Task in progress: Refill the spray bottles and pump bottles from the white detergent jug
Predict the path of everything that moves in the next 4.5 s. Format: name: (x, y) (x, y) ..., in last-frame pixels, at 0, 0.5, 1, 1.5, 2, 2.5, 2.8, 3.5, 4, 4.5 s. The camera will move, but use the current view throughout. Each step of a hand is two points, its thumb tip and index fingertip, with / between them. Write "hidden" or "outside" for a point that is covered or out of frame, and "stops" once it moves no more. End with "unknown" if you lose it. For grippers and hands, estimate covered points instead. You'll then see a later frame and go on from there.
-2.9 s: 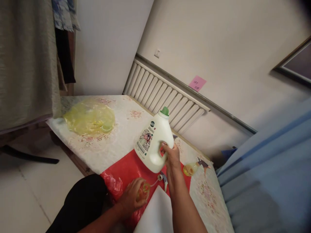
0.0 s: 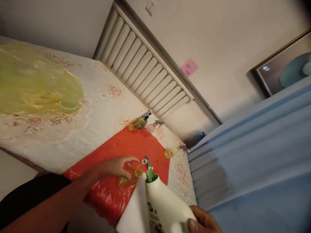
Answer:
left hand: (129, 177)/(139, 162) (128, 180)/(139, 169) stops

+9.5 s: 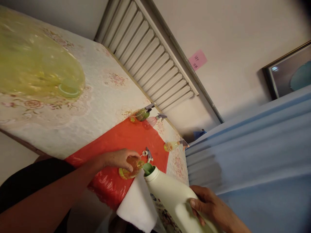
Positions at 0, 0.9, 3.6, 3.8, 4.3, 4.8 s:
white detergent jug with green spout: (173, 202) (169, 200) (136, 130) stops
grey trigger spray head with tube: (148, 154) (148, 154) (165, 148) (168, 149) (186, 148) (167, 155)
left hand: (130, 169)/(140, 160) (130, 170)/(141, 160) (129, 176)/(140, 157) stops
right hand: (188, 200)/(189, 209) (189, 206)/(186, 212) (159, 146)/(161, 144) (165, 147)/(168, 147) (181, 152)/(185, 149) (162, 161)/(165, 153)

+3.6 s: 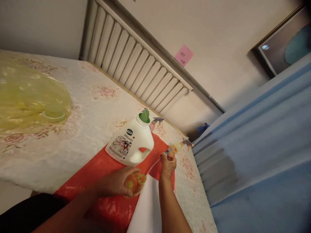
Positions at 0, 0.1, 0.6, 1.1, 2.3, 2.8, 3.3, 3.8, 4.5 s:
clear yellow spray bottle body: (135, 183) (135, 183) (135, 183) (135, 183) (134, 183) (133, 187) (135, 191) (138, 194) (139, 196)
grey trigger spray head with tube: (167, 154) (170, 154) (186, 153) (168, 165) (150, 176) (150, 176) (148, 175) (149, 175) (150, 178)
left hand: (130, 197)/(141, 171) (130, 196)/(141, 170) (129, 195)/(141, 170) (129, 194)/(141, 170) (131, 196)/(143, 172) (139, 189)/(143, 174) (141, 185)/(144, 176) (146, 185)/(144, 176) (146, 185)/(145, 176)
right hand: (161, 152)/(162, 151) (167, 153)/(170, 152) (181, 160)/(185, 154) (163, 174)/(165, 163) (140, 182)/(144, 175) (140, 181)/(144, 178) (140, 179)/(144, 178) (159, 186)/(162, 175) (157, 184)/(152, 183)

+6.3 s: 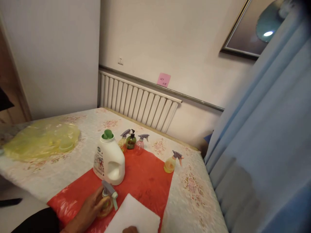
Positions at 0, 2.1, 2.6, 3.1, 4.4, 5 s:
clear yellow spray bottle body: (104, 205) hidden (96, 211) hidden (99, 208) (98, 209)
grey trigger spray head with tube: (109, 190) (102, 195) (101, 197) (104, 187) (109, 188) (112, 188)

